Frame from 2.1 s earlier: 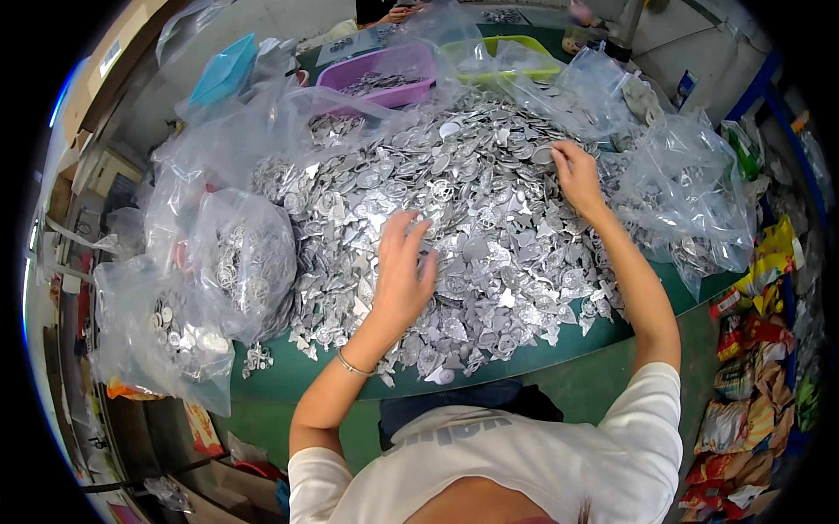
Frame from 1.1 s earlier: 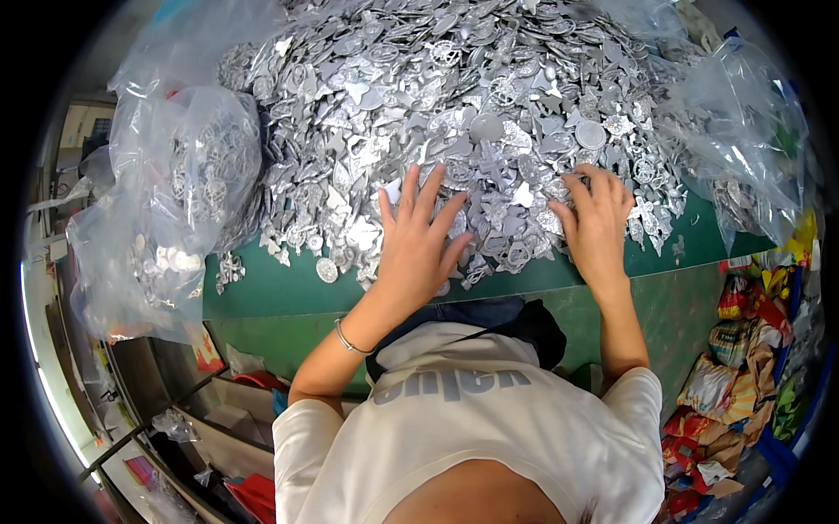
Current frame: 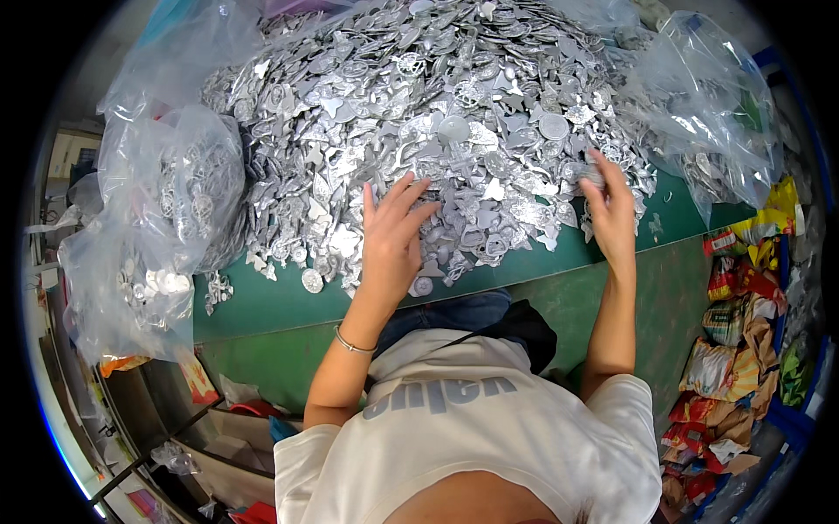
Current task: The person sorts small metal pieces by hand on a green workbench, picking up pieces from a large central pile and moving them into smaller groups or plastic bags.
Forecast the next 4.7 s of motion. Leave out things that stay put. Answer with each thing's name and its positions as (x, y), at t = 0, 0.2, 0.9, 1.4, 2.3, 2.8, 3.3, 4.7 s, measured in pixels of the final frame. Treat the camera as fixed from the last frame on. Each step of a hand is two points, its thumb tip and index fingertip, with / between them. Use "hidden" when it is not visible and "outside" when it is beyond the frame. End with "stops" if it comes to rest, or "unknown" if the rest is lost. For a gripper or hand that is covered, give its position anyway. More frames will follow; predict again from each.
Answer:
handful of small silver metal pieces: (593, 179) (589, 182) (592, 213) (593, 184) (572, 199) (589, 184) hidden (602, 232)
left hand: (406, 224)/(433, 206) (414, 238)/(442, 219) (532, 171)/(533, 159) (532, 230)/(539, 208) (514, 148)/(524, 158) (525, 176)/(526, 165) (523, 194)/(523, 179) (547, 212)/(554, 203)
right hand: (584, 183)/(587, 161) (576, 179)/(585, 164) (577, 213)/(586, 198) (572, 178)/(584, 170) (552, 196)/(574, 180) (587, 172)/(584, 162) (554, 189)/(560, 176) (613, 215)/(603, 204)

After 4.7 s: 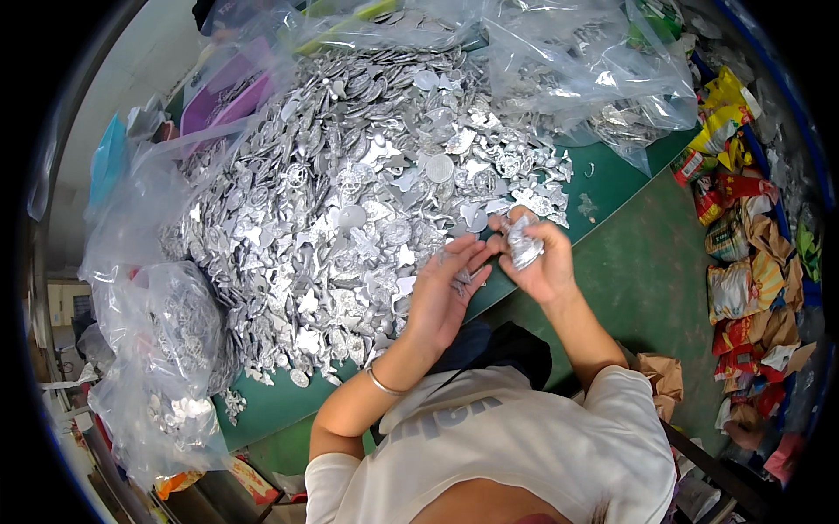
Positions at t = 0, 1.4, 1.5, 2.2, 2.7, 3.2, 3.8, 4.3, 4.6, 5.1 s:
handful of small silver metal pieces: (523, 245) (485, 280) (483, 280) (491, 248) (550, 238) hidden hidden hidden hidden hidden
left hand: (462, 251)/(470, 236) (488, 242)/(490, 243) (483, 241)/(488, 243) (505, 238)/(500, 218) (547, 273)/(538, 219) (452, 281)/(450, 252) (431, 295)/(434, 278) (406, 298)/(407, 282) (415, 304)/(411, 286) (396, 283)/(393, 272)
right hand: (527, 224)/(514, 217) (574, 204)/(578, 198) (597, 202)/(593, 191) (519, 239)/(509, 211) (575, 205)/(562, 187) (664, 63)/(665, 59) (517, 198)/(544, 178) (518, 189)/(527, 175) (509, 213)/(515, 197) (513, 213)/(516, 200)

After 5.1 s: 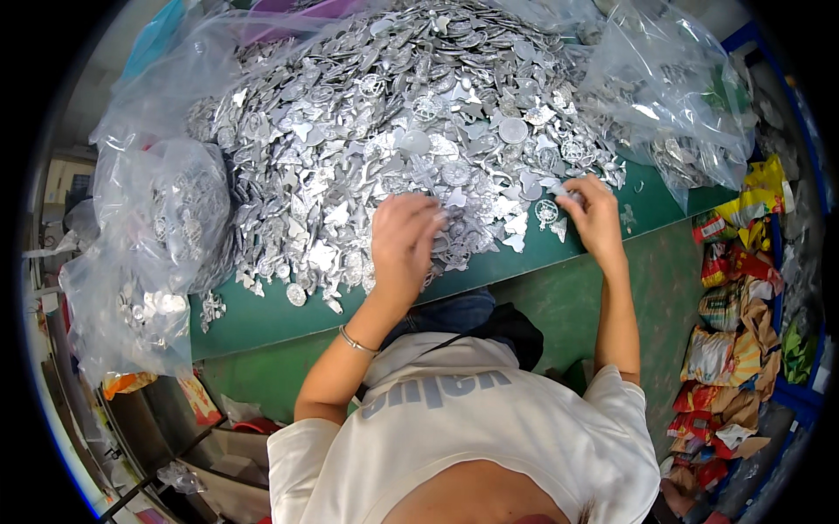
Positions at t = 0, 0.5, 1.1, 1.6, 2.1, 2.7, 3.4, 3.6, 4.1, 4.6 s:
small bunch of silver metal pieces: (572, 194) (622, 214) (643, 219) (670, 193) hidden hidden hidden hidden hidden hidden
small bunch of silver metal charms: hidden hidden hidden hidden hidden hidden (396, 170) (429, 139) (462, 160) (427, 164)
left hand: (438, 223)/(439, 210) (363, 173)/(375, 168) (368, 183)/(361, 163) (348, 229)/(346, 209) (328, 274)/(331, 261) (382, 267)/(377, 249) (357, 271)/(356, 259) (335, 274)/(330, 263) (326, 281)/(319, 270) (355, 269)/(343, 252)
right hand: (562, 198)/(568, 188) (633, 168)/(624, 161) (647, 180)/(640, 172) (669, 173)/(659, 161) (668, 61)/(673, 47) (460, 227)/(442, 219) (396, 166)/(389, 154) (431, 133)/(428, 132) (458, 142)/(443, 149) (413, 161)/(402, 152)

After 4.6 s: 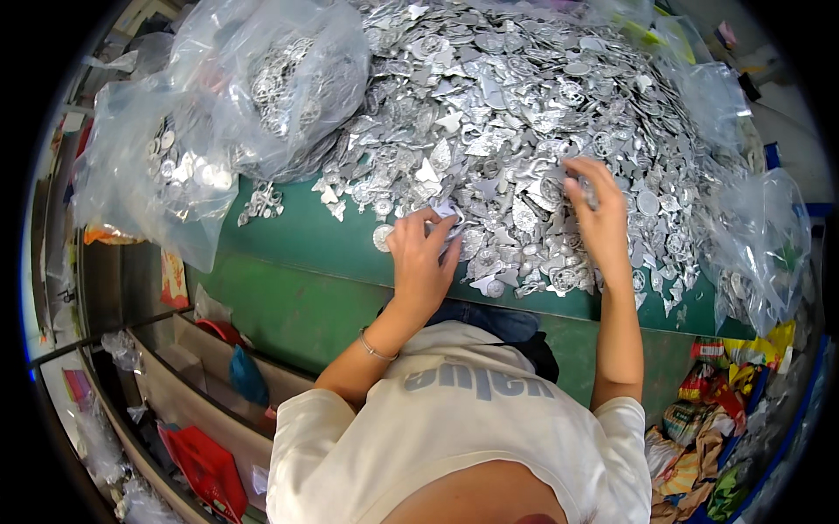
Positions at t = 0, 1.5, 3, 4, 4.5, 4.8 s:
small bunch of silver metal charms: (582, 191) (576, 228) (778, 246) hidden hidden hidden
left hand: (454, 243)/(454, 222) (455, 241)/(460, 226) (421, 231)/(428, 220) (419, 229)/(425, 218) (416, 229)/(422, 219) (416, 235)/(423, 225)
right hand: (572, 182)/(567, 168) (562, 228)/(571, 217) (790, 239)/(786, 237) (770, 236)/(768, 241) (790, 249)/(787, 252) (789, 246)/(789, 252)

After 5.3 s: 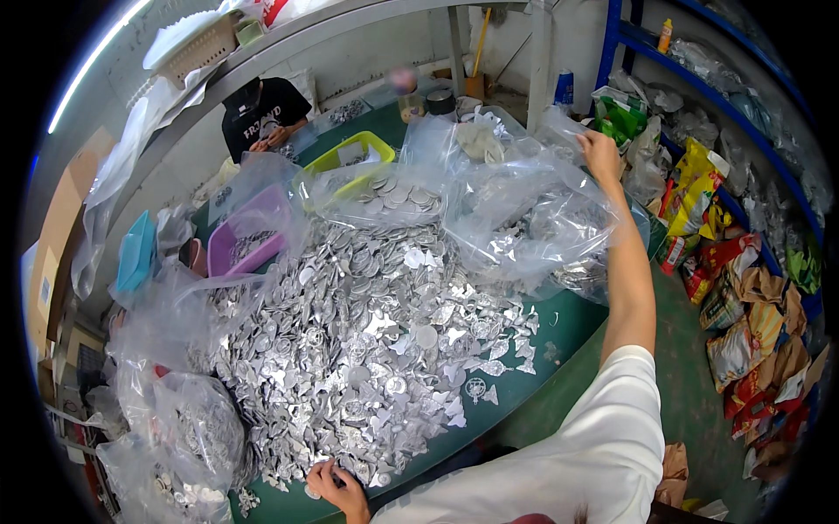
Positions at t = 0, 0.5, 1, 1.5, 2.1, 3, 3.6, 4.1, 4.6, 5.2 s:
few flat silver metal pieces: hidden hidden hidden hidden hidden (412, 370) (397, 371) (354, 323) (241, 154) hidden
left hand: (334, 472)/(330, 464) (338, 468)/(333, 461) (393, 420)/(381, 404) (356, 412)/(352, 408) (356, 427)/(348, 412) (347, 405)/(344, 400) (319, 431)/(313, 424) (328, 484)/(320, 478) stops
right hand: (569, 145)/(572, 145) (600, 150)/(605, 129) (430, 373)/(430, 363) (443, 370)/(435, 362) (434, 365)/(423, 357) (400, 378)/(404, 378) (385, 370)/(389, 374) (337, 318)/(335, 321) (245, 154)/(247, 149) (301, 181)/(292, 173)

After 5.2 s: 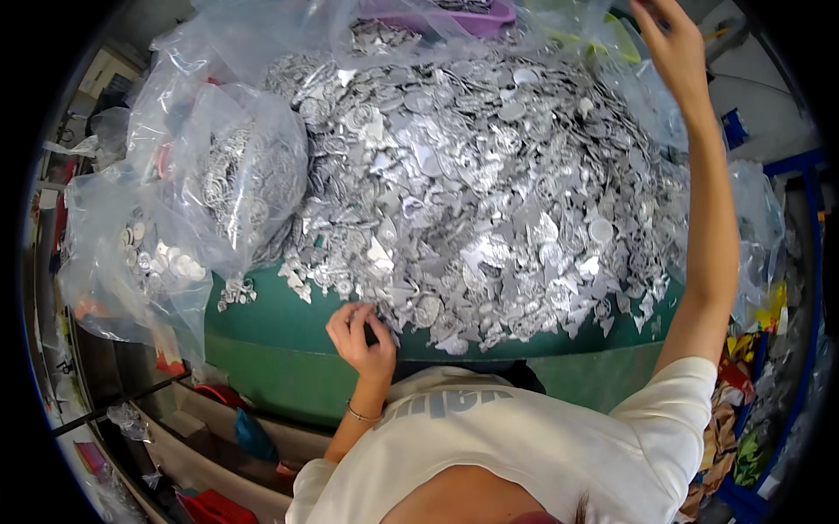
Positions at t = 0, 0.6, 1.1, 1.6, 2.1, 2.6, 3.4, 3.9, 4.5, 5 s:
left hand: (368, 316)/(369, 306) (455, 250)/(456, 222) (439, 258)/(437, 238) (463, 297)/(469, 280) (450, 294)/(455, 275) (459, 298)/(465, 288) (475, 294)/(479, 285) (490, 292)/(494, 279) (498, 276)/(499, 271) (472, 292)/(476, 273)
right hand: (630, 13)/outside (542, 241)/(550, 238) (553, 281)/(551, 268) (566, 276)/(570, 269) (548, 277)/(552, 272) (639, 278)/(642, 265) (507, 307)/(518, 296) (566, 265)/(571, 259) (550, 307)/(552, 294) (521, 305)/(526, 291)

